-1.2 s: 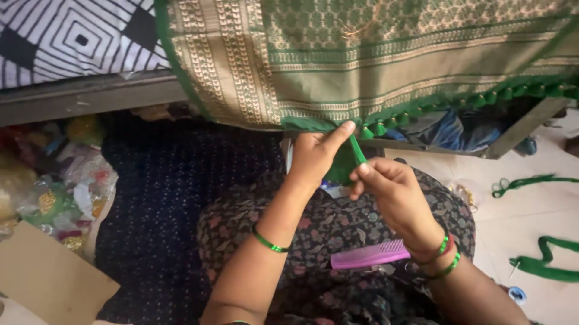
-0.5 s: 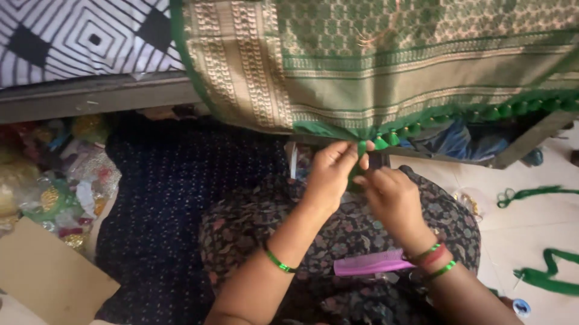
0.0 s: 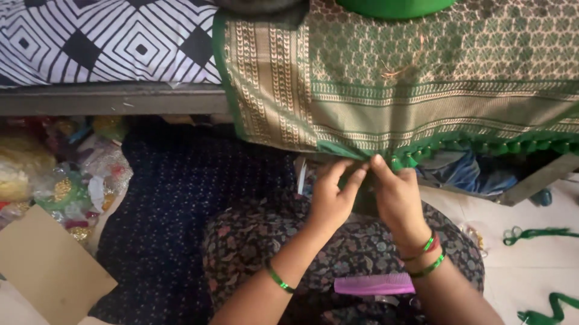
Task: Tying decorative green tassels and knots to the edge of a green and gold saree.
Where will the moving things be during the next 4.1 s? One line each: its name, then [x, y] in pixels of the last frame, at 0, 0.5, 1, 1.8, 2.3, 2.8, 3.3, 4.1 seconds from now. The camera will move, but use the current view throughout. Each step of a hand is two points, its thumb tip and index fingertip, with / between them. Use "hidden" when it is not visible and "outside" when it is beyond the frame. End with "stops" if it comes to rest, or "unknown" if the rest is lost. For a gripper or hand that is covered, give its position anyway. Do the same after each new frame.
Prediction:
green silk thread bunch: [367, 177] [370, 185] [373, 184] [368, 178] [378, 184] [375, 184] [372, 184] [361, 195]
thin gold thread: hidden hidden [425, 52] [390, 160] [374, 210] [375, 204] [387, 201] hidden
left hand: [360, 170]/[356, 161] [374, 174]/[380, 172] [373, 171]/[376, 172] [359, 161]/[368, 162] [373, 172]/[382, 174] [366, 165]/[377, 171] [362, 167]/[373, 171] [363, 177]/[367, 181]
right hand: [376, 158]/[371, 150] [382, 182]/[375, 186] [434, 71]/[440, 72] [519, 222]/[502, 224] [385, 210]/[377, 183] [408, 227]/[401, 199] [421, 207]/[422, 197] [357, 176]/[343, 166]

